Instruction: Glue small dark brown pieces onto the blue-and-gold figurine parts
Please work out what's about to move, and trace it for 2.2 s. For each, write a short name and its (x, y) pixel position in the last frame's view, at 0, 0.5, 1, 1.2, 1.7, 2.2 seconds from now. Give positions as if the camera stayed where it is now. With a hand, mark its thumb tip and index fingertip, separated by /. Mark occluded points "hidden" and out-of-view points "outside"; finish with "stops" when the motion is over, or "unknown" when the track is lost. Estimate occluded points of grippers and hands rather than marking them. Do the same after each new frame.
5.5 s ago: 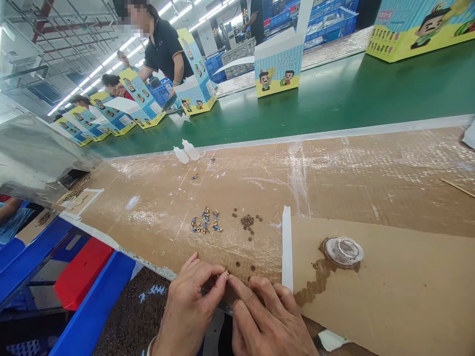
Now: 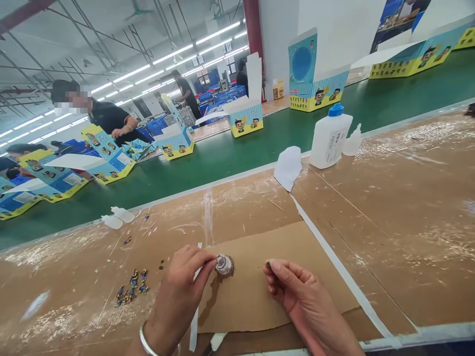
blue-and-gold figurine part: (219, 260) (221, 256) (220, 259) (225, 257) (257, 264) (259, 264)
left hand: (213, 261)/(216, 263) (218, 257)/(220, 259) (217, 261)/(219, 260) (223, 265)/(225, 263) (254, 268)/(258, 271) (257, 268)/(260, 271)
right hand: (275, 264)/(268, 268) (271, 263)/(264, 269) (272, 261)/(264, 272) (272, 263)/(263, 272) stops

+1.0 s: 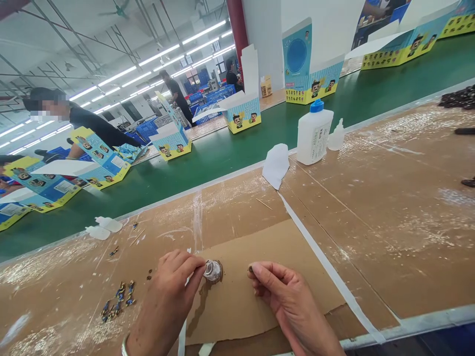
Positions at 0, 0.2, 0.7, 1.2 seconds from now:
blue-and-gold figurine part: (206, 265) (209, 264) (241, 269) (244, 269)
left hand: (203, 268)/(206, 267) (206, 273)/(209, 270) (238, 274)/(242, 276) (241, 273)/(244, 276)

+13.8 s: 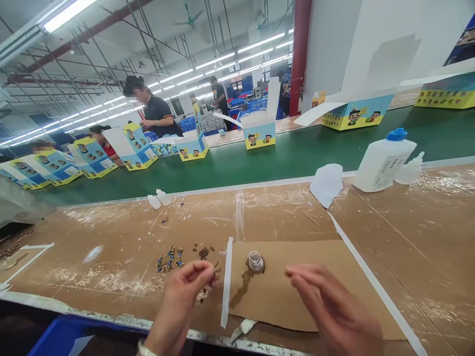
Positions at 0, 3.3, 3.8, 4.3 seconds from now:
blue-and-gold figurine part: (216, 268) (240, 213) stops
left hand: (217, 268)/(216, 270) (154, 268)/(157, 267) (155, 265)/(154, 263) (157, 259)/(158, 260)

